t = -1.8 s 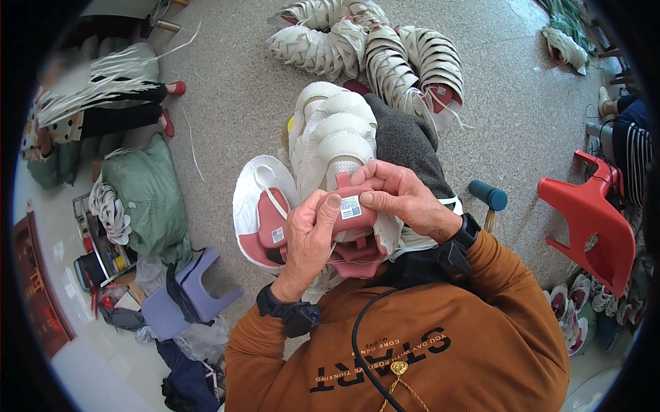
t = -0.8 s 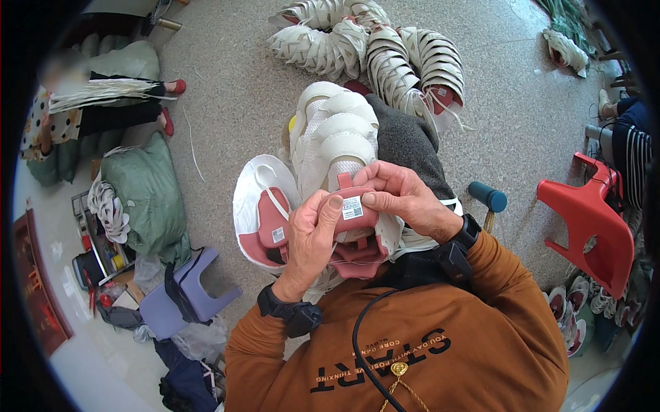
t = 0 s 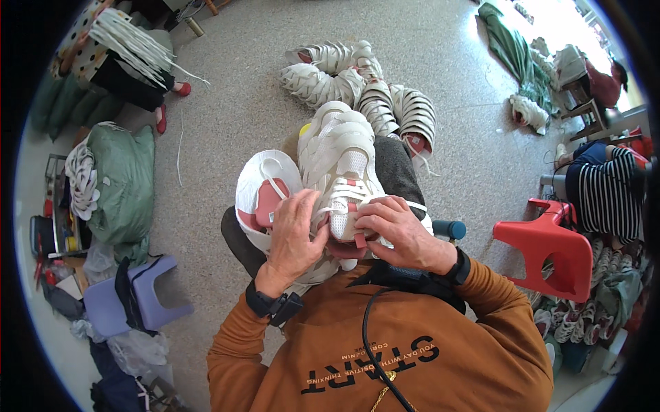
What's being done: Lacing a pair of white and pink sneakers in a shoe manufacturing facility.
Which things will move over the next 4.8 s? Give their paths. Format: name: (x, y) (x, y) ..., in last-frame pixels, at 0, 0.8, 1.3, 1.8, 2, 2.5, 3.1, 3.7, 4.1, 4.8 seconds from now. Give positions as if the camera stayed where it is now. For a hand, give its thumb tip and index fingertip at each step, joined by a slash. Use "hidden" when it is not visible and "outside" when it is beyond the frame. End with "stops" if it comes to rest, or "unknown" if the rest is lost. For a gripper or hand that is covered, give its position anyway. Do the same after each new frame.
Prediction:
left hand: (325, 223)/(316, 190) (313, 233)/(312, 223) (303, 223)/(301, 210) (318, 212)/(322, 206) (308, 201)/(310, 197) (311, 208)/(314, 194) (350, 224)/(346, 213) (356, 219)/(358, 208) (362, 219)/(363, 206) (363, 205)/(362, 198)
right hand: (372, 246)/(361, 228) (388, 192)/(381, 181) (371, 206)/(367, 198) (386, 212)/(384, 207) (383, 211)/(380, 206) (417, 200)/(419, 217) (525, 161)/(517, 162) (376, 207)/(375, 209) (373, 204)/(377, 202) (369, 223)/(373, 202)

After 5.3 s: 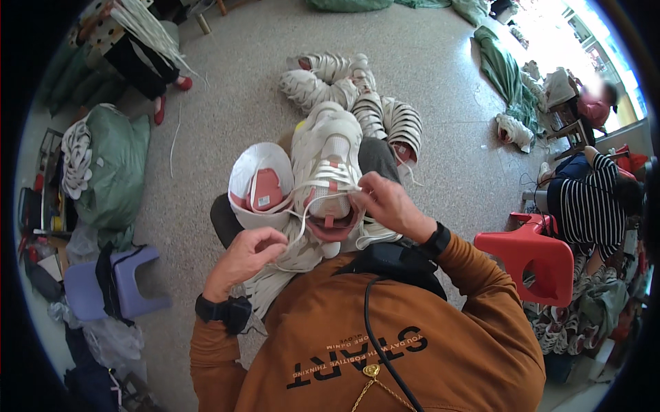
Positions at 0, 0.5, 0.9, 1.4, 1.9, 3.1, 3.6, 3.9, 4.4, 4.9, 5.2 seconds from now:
white shoelace: (330, 187) (339, 185) (337, 178) (331, 190) (336, 182) (338, 181) (341, 178) (339, 175) (343, 169) (340, 193) (343, 189)
left hand: (279, 243)/(279, 243) (342, 211)/(340, 197) (339, 201)/(339, 198) (294, 261)/(296, 255) (314, 191)/(324, 173) (313, 189)/(313, 188) (316, 196)/(319, 189) (315, 203)/(316, 183) (310, 190)/(309, 188) (311, 193)/(309, 195) (314, 190)/(306, 184)
right hand: (359, 199)/(365, 189) (366, 193)/(368, 196) (357, 212)/(369, 201) (358, 206)/(360, 191) (348, 192)/(345, 173) (404, 176)/(402, 164) (346, 208)/(336, 196) (337, 209)/(335, 200) (324, 201)/(328, 192) (393, 215)/(392, 212) (430, 223)/(434, 223)

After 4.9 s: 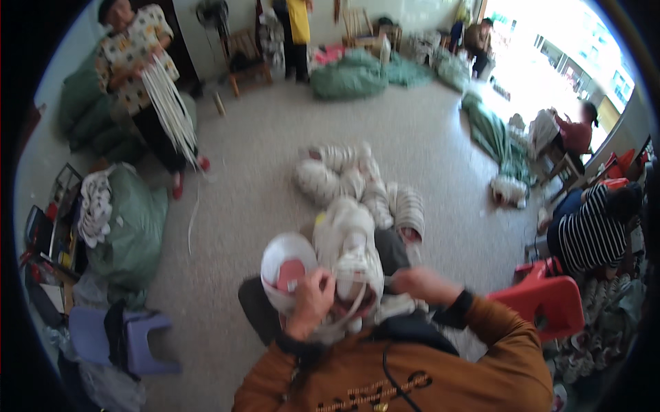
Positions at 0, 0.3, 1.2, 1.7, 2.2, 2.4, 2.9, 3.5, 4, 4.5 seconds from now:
left hand: (332, 275)/(330, 277) (335, 273)/(328, 268) (335, 280)/(330, 262) (354, 287)/(354, 282) (357, 287)/(358, 280) (348, 283)/(355, 275) (261, 280)/(267, 274) (368, 299)/(366, 292) (367, 297)/(367, 289) (370, 291)/(372, 283)
right hand: (404, 289)/(403, 286) (437, 290)/(441, 290) (403, 293)/(409, 298) (370, 339)/(376, 336) (367, 338)/(374, 333) (372, 330)/(377, 326) (453, 262)/(452, 283) (423, 266)/(415, 261) (384, 285)/(383, 281) (381, 287)/(383, 284)

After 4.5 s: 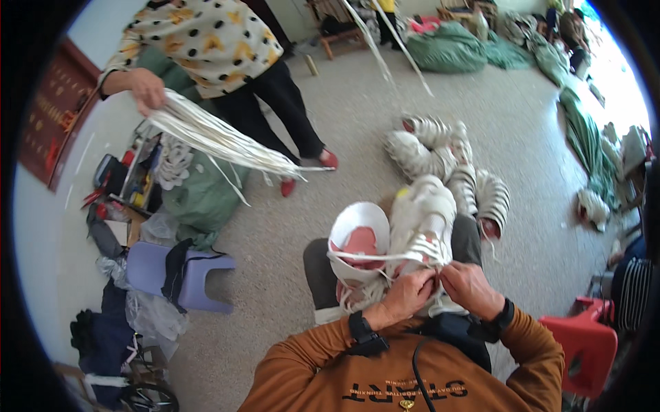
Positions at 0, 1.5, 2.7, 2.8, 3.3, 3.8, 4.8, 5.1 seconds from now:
left hand: (432, 280)/(436, 273) (372, 259)/(375, 254) (376, 245)/(373, 246) (374, 243)/(372, 245) (373, 244)/(373, 241) (372, 247)/(373, 245) (404, 263)/(409, 255) (397, 262)/(402, 252)
right hand: (444, 279)/(447, 276) (472, 223)/(472, 220) (482, 222)/(479, 219) (486, 225)/(483, 222) (480, 244)/(476, 241) (477, 244)/(473, 240) (445, 267)/(445, 261) (441, 274)/(436, 277)

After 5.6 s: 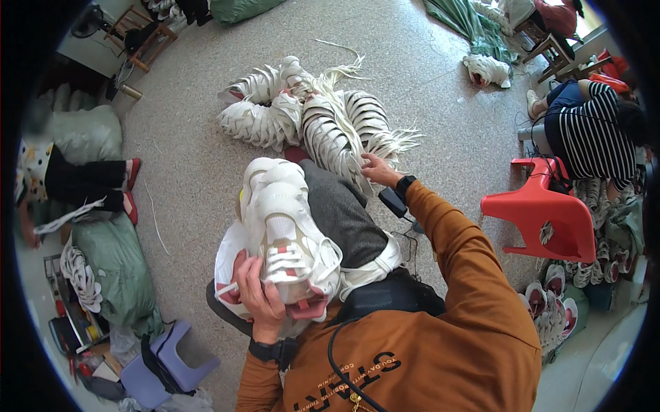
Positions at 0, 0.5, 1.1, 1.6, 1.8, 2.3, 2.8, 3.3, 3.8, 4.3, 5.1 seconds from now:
white and pink sneaker upper: (291, 257) (287, 262) (287, 263) (289, 261) (290, 260) (284, 262) (277, 266) (281, 267) (284, 262) (299, 251) (286, 257)
nested stack of white sneaker uppers: (331, 137) (327, 138) (325, 141) (332, 149) (339, 154) (342, 158) (343, 162) (343, 160) (341, 162) (375, 143) (347, 161)
right hand: (358, 170)/(356, 156) (356, 178)/(358, 177) (373, 172)/(373, 169) (385, 186)/(386, 184) (396, 191)/(396, 189) (392, 195)/(394, 193) (402, 164)/(397, 164) (411, 167)/(405, 170) (409, 167)/(404, 170) (411, 175)/(408, 175) (384, 210)/(387, 205)

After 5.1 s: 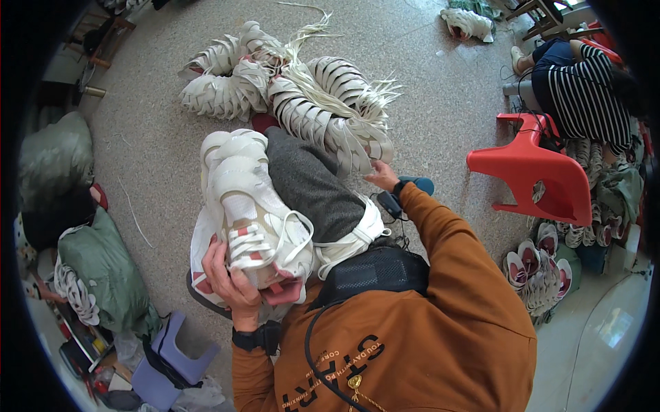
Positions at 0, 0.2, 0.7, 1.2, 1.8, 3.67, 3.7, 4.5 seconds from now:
white and pink sneaker upper: (256, 237) (252, 241) (243, 255) (253, 234) (253, 244) (253, 237) stops
nested stack of white sneaker uppers: (318, 124) (314, 128) (294, 137) (281, 124) stops
left hand: (234, 268)/(221, 244) (233, 274)/(220, 249) (231, 281)/(213, 257) (240, 264)/(224, 244) (243, 263)/(237, 257) (251, 263)/(248, 254) (251, 265)/(246, 255) (246, 266)/(244, 264)
right hand: (363, 172)/(365, 166) (358, 152)/(358, 151) (362, 141)/(359, 143) (339, 166)/(332, 161) (305, 259)/(300, 252) (274, 262)/(262, 255) (274, 262)/(262, 254) (264, 263)/(266, 255)

